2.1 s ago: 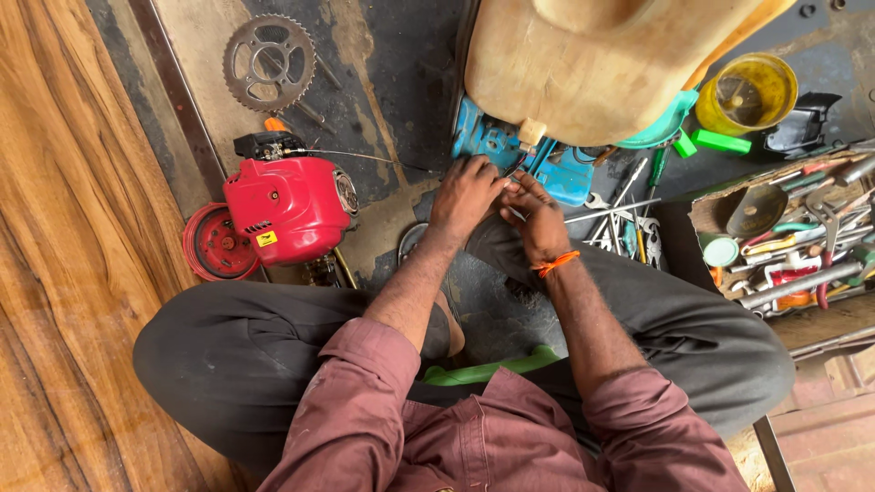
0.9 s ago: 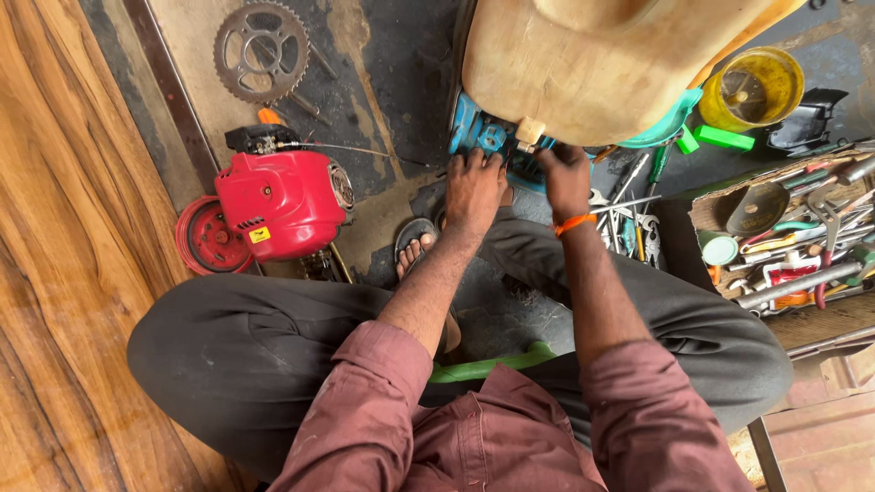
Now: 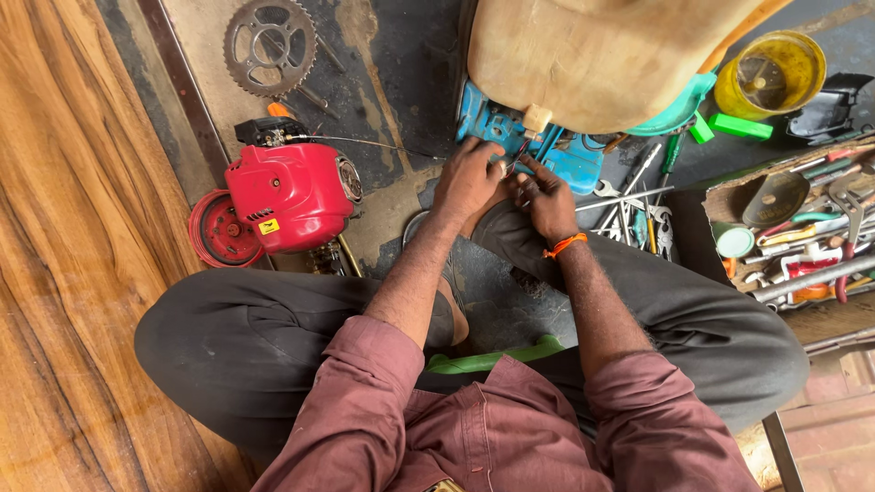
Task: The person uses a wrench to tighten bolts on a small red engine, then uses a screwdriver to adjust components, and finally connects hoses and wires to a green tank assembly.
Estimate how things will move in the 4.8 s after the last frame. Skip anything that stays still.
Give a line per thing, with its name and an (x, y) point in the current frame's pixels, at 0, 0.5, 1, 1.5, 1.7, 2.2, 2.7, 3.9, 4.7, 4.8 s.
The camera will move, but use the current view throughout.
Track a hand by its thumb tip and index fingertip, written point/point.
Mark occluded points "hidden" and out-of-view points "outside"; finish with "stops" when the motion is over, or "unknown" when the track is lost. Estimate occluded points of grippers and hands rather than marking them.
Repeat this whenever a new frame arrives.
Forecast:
thin hose with red tip: (514, 163) (512, 164) (497, 171) (503, 172) (494, 161) stops
left hand: (501, 169)/(500, 154) (498, 171)/(497, 165) (479, 152)/(475, 145) (440, 161)/(418, 162) (441, 138)/(403, 138) (611, 29)/outside (565, 88)/(455, 28) (481, 142)/(451, 120) (488, 151)/(463, 131) (487, 152)/(461, 131)
right hand: (519, 178)/(521, 162) (517, 173)/(518, 180) (527, 184)/(523, 188) (526, 179)/(524, 180) (555, 171)/(555, 179) (528, 215)/(557, 228) (508, 268)/(513, 254) (515, 163)/(511, 162) stops

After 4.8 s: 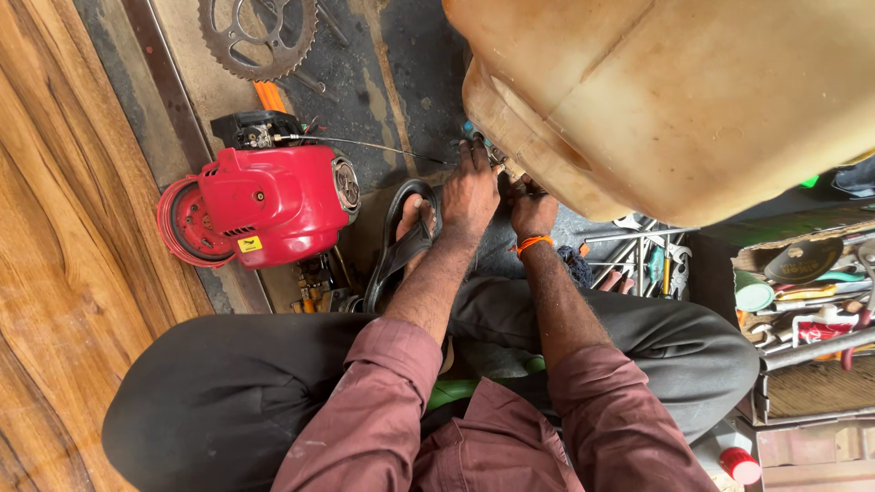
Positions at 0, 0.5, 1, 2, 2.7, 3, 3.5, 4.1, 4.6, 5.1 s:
thin hose with red tip: (507, 185) (507, 185) (517, 167) (519, 176) (503, 169) (504, 173) (511, 181) (512, 179) stops
left hand: (499, 168)/(474, 139) (504, 174)/(476, 158) (527, 166)/(529, 164) (514, 183)/(501, 172) (498, 176)/(501, 176) (508, 177)/(509, 178) stops
right hand: (517, 181)/(521, 180) (559, 219)/(559, 214) (698, 344)/(709, 345) (707, 332)/(716, 341) (514, 192)/(529, 180) (519, 179)/(529, 178) (519, 182)/(513, 185) (513, 189)/(528, 181) (517, 182)/(523, 191) (522, 184)/(527, 188)

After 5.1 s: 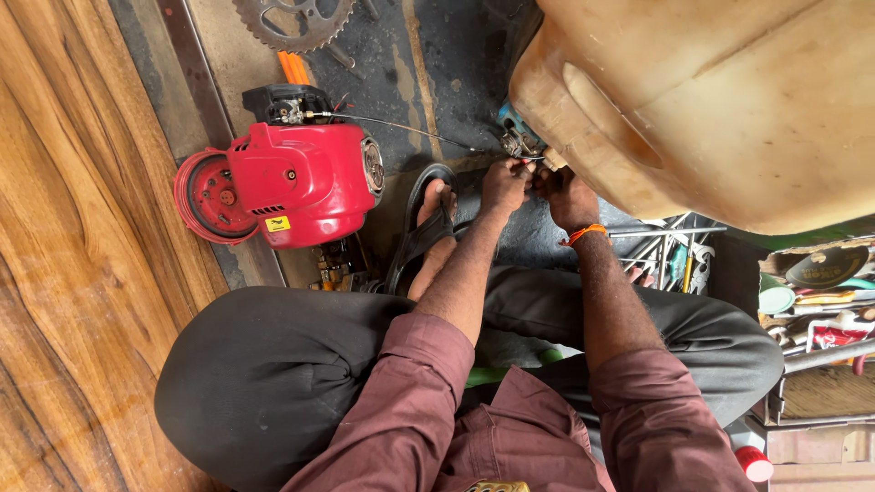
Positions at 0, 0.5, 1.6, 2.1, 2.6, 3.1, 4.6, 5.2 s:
thin hose with red tip: (532, 160) (535, 157) (536, 159) (540, 160) (531, 159) (533, 161) (560, 143) (547, 155)
left hand: (534, 165)/(530, 165) (533, 164)/(536, 163) (536, 168)/(538, 165) (535, 165)/(540, 164) (534, 165)/(531, 165) (536, 162)/(534, 164) (548, 152)/(561, 141) (539, 164)/(535, 164)
right hand: (543, 171)/(547, 175) (541, 171)/(551, 171) (541, 178)/(554, 174) (545, 170)/(545, 168) (539, 169)/(554, 167) (549, 158)/(539, 167) (549, 149)/(554, 139) (546, 145)/(538, 155)

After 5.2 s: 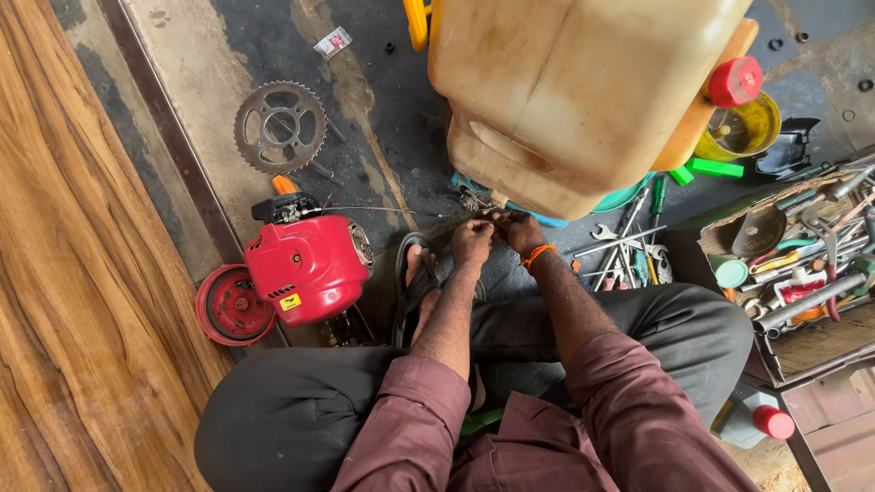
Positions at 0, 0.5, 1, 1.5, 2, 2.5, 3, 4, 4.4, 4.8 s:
grey-blue cloth rag: (560, 287) (560, 287) (560, 287) (560, 287) (560, 287) (560, 287) (560, 287) (560, 287) (522, 289) (512, 282)
thin hose with red tip: (495, 216) (479, 205) stops
left hand: (493, 224)/(490, 225) (500, 241)/(492, 240) (427, 226)/(410, 199) (307, 291)/(334, 275) (245, 396)/(317, 350) (200, 393)/(233, 332) (232, 375)/(254, 320) (201, 375)/(232, 309) (320, 339)/(323, 275) (514, 195)/(513, 207)
right hand: (491, 208)/(489, 218) (499, 211)/(496, 218) (495, 215)/(496, 210) (472, 302)/(494, 292) (479, 333)/(494, 323) (497, 210)/(496, 200) (496, 225)/(508, 215) (497, 283)/(514, 267) (527, 268)/(529, 263) (540, 253)/(540, 242)

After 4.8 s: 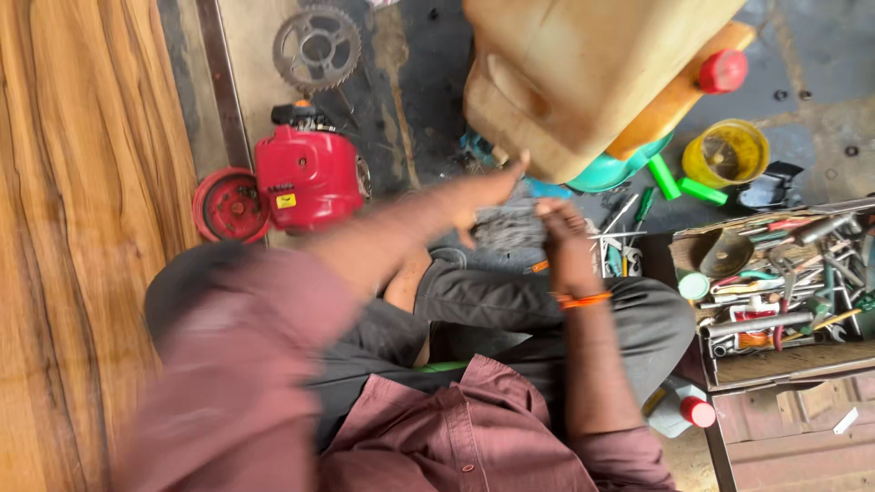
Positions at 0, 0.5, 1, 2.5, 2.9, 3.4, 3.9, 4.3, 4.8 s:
grey-blue cloth rag: (509, 230) (505, 237) (556, 231) (514, 259) (511, 256) (514, 255) (618, 172) (618, 175) (542, 149)
left hand: (527, 156)/(522, 177) (496, 193)/(495, 211) (487, 190)/(484, 215) (565, 6)/outside outside outside/(550, 22) (609, 121)/(618, 179) (595, 144)/(581, 136) (533, 72)/(582, 138)
right hand: (537, 220)/(539, 211) (500, 247)/(507, 219) (550, 229)/(569, 232) (508, 261)/(529, 252) (504, 260)/(522, 245) (510, 258)/(528, 243) (580, 186)/(574, 181) (604, 194)/(613, 154) (510, 196)/(537, 148)

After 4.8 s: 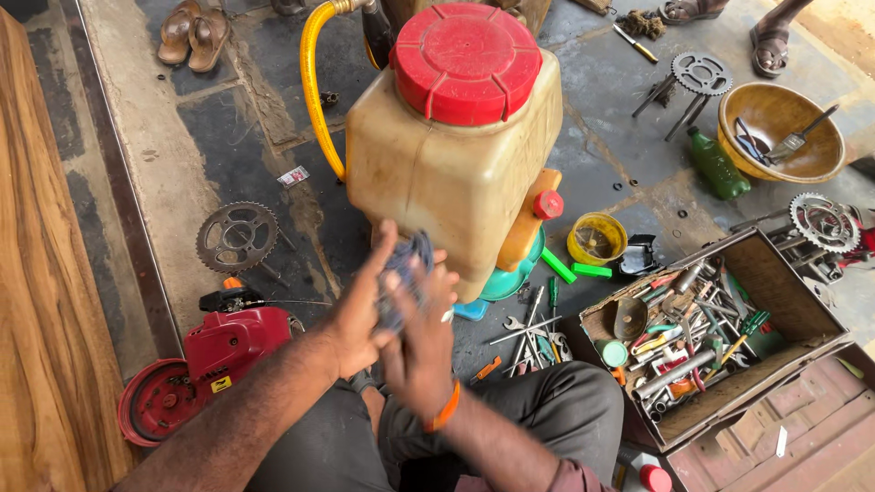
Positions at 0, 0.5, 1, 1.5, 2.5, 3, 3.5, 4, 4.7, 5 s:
grey-blue cloth rag: (403, 280) (446, 289) (465, 281) (331, 358) (509, 345) stops
left hand: (374, 229)/(441, 259) (434, 288)/(414, 230) (429, 285)/(407, 237) (316, 202)/(413, 226) (268, 158)/(280, 172) (163, 166)/(219, 178) (386, 289)/(364, 299) (361, 254)/(344, 272) (340, 230)/(338, 235) (338, 229)/(336, 234)
right hand: (384, 328)/(393, 284) (447, 293)/(439, 269) (479, 290)/(458, 260) (348, 396)/(323, 359) (501, 347)/(509, 324) (558, 326)/(571, 327) (552, 320)/(563, 325) (452, 368)/(467, 371) (408, 380)/(418, 362) (408, 382)/(417, 365)

